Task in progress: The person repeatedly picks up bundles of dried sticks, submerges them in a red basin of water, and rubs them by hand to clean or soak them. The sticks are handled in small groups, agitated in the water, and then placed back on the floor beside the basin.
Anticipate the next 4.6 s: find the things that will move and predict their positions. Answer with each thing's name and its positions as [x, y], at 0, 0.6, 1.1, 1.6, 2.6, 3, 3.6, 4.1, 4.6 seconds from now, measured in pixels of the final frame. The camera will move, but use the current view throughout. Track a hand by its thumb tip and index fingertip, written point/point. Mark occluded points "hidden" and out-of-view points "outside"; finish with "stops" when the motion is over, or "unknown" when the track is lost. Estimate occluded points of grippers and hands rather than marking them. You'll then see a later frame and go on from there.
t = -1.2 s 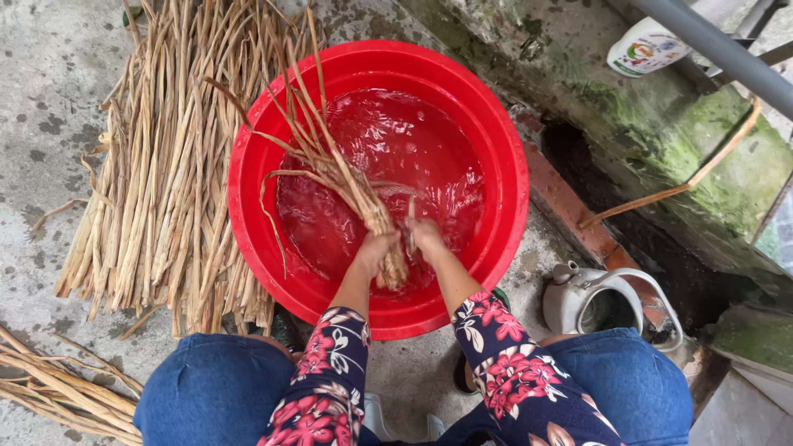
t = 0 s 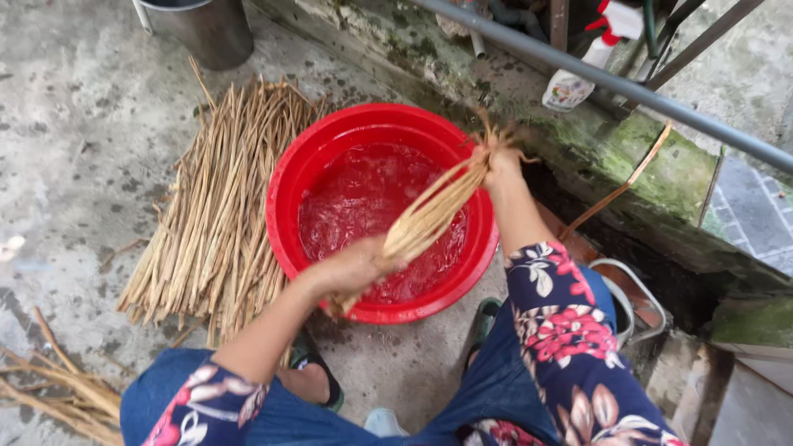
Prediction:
small bundle of dried stalks: [431, 213] [403, 180] [447, 227] [382, 144] [430, 189] [402, 170] [397, 185] [359, 163] [335, 152]
left hand: [404, 264]/[400, 256] [405, 215]/[396, 237] [438, 269]/[422, 260] [374, 179]/[375, 177] [406, 236]/[402, 247] [419, 216]/[420, 214] [396, 228]/[402, 236] [388, 190]/[389, 168] [385, 175]/[385, 162]
right hand: [489, 128]/[474, 133] [398, 173]/[393, 177] [487, 145]/[476, 150] [507, 138]/[474, 161] [550, 122]/[524, 134] [406, 178]/[401, 176] [522, 120]/[488, 128] [446, 159]/[421, 161] [421, 178]/[405, 170]

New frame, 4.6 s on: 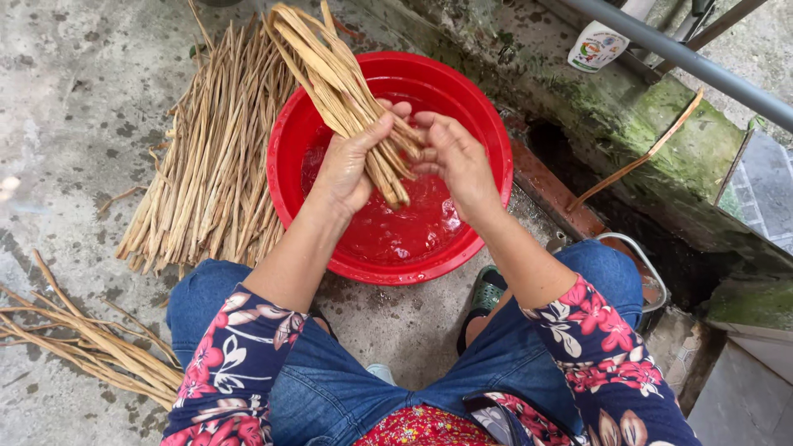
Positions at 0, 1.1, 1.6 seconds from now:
left hand: [396, 127]/[396, 113] [387, 124]/[382, 115] [381, 115]/[379, 102]
right hand: [434, 133]/[416, 125] [417, 145]/[410, 153] [403, 157]/[403, 172]

